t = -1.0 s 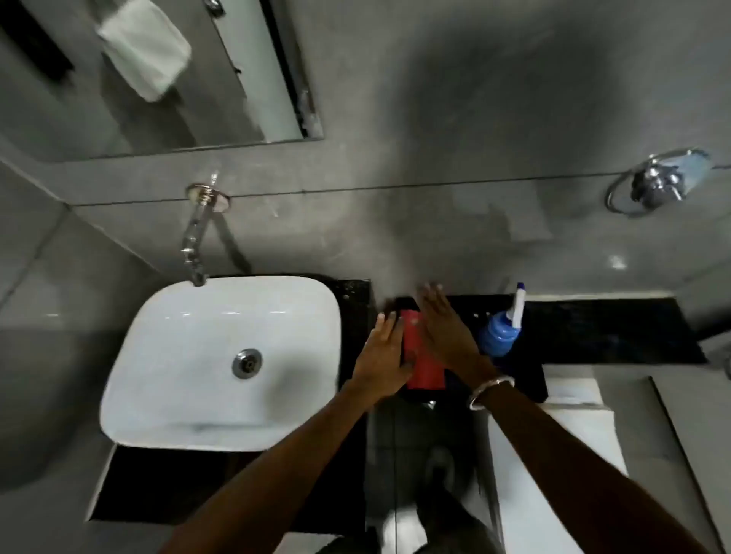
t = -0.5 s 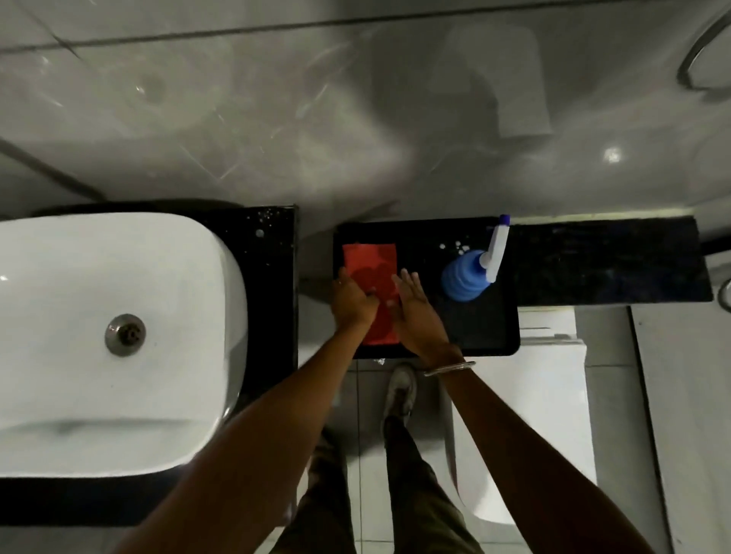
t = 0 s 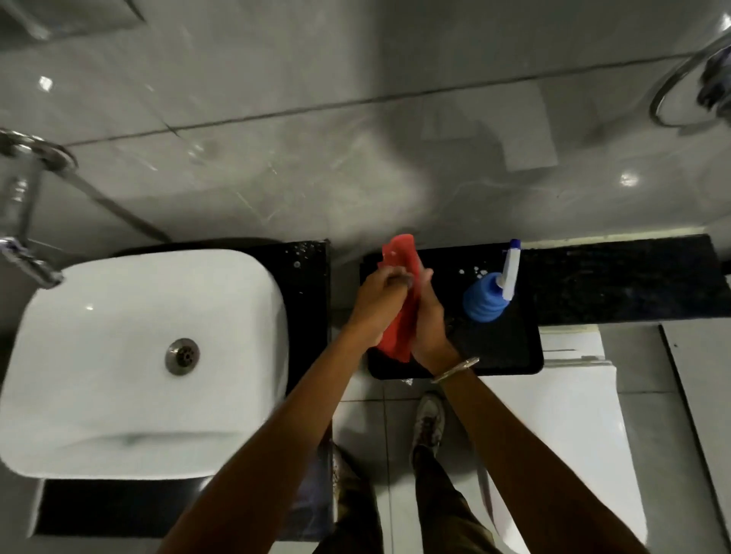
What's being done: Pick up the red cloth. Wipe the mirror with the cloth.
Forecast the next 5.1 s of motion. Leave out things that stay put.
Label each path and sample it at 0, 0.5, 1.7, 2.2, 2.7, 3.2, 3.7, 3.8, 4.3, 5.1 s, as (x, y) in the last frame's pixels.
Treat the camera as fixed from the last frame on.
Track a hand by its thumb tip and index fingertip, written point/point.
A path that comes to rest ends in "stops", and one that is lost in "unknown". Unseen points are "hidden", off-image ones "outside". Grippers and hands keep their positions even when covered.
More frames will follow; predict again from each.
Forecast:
red cloth: (401, 299) outside hidden hidden hidden hidden outside outside hidden hidden
left hand: (408, 279)/(413, 281) outside unknown
right hand: (414, 271)/(386, 272) outside unknown

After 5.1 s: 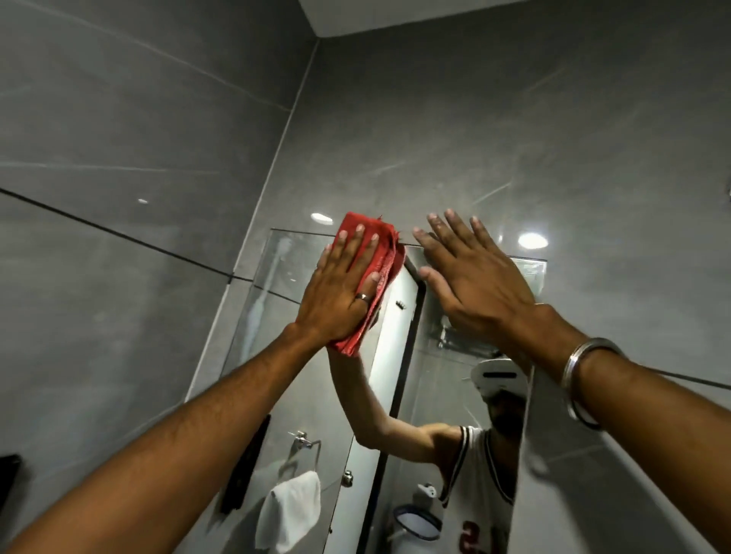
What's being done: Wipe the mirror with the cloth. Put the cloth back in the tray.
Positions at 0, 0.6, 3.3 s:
red cloth: (363, 281) (279, 270) hidden
left hand: (373, 275)/(368, 236) (290, 261)/(280, 230) unknown
right hand: (423, 265)/(420, 223) (314, 287)/(318, 247) unknown

